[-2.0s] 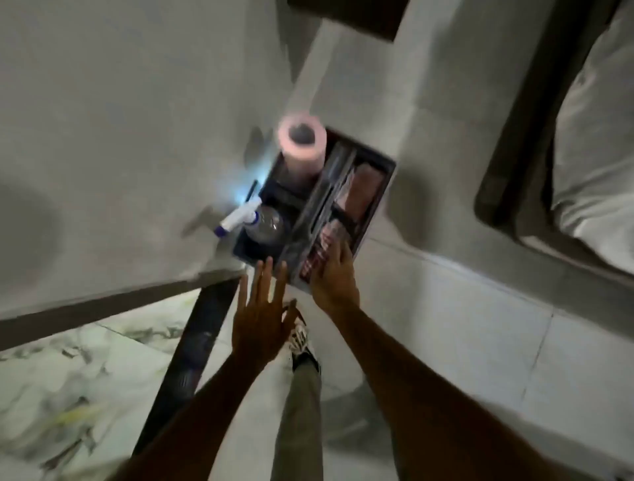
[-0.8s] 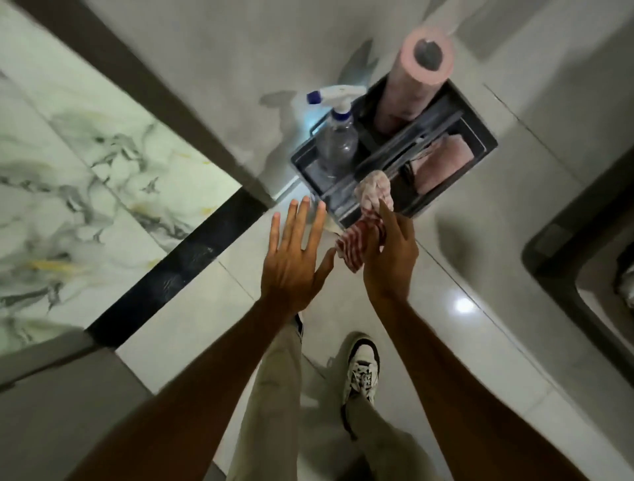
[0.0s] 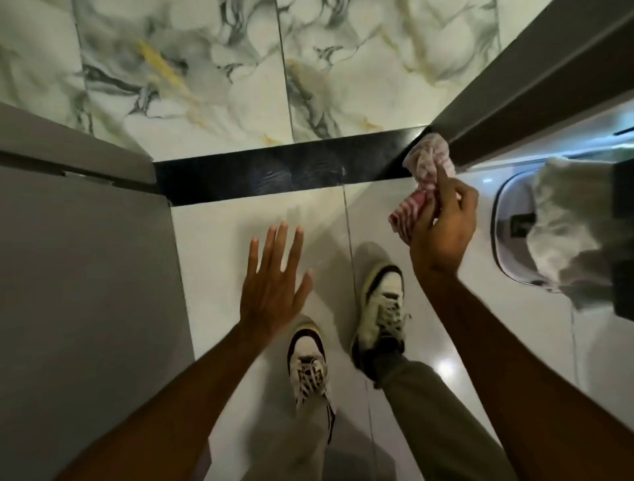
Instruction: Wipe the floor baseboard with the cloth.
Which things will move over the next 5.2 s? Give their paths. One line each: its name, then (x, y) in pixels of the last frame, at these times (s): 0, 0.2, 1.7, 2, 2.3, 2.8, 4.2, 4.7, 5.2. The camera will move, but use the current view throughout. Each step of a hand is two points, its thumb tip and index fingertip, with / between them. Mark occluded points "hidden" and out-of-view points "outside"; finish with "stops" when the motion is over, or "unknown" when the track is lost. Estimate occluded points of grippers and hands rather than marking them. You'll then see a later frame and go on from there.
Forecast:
red and white striped cloth: (422, 196) (389, 175) (373, 141) (409, 160) (363, 175) (343, 173) (286, 150) (265, 152) (244, 156)
left hand: (311, 268)/(296, 231) (320, 242)/(308, 214) (326, 227)/(324, 203) (327, 226)/(323, 203) (326, 226)/(323, 202) (321, 225)/(316, 203) (278, 233)/(263, 216) (258, 239)/(239, 224) (239, 232)/(220, 220)

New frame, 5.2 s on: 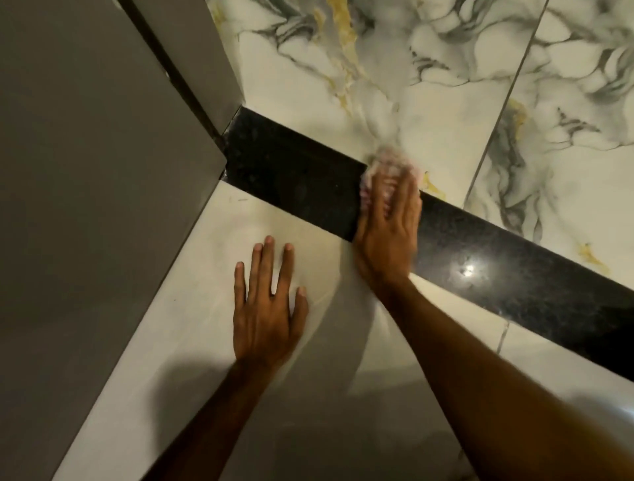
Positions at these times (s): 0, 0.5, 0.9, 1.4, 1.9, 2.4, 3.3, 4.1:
red and white striped cloth: (389, 181) (356, 162) (311, 179) (288, 200) (280, 222) (280, 236) (461, 260) outside
left hand: (298, 285)/(282, 247) (294, 283)/(274, 246) (295, 284)/(275, 246) (291, 284)/(279, 255) (301, 300)/(296, 284) (282, 308)/(278, 296) (421, 374)/(423, 328) (454, 378)/(465, 333)
right hand: (367, 205)/(385, 170) (338, 186)/(355, 150) (312, 218)/(307, 180) (305, 236)/(287, 198) (306, 251)/(276, 222) (297, 268)/(276, 236) (450, 296)/(463, 259) (632, 341)/outside

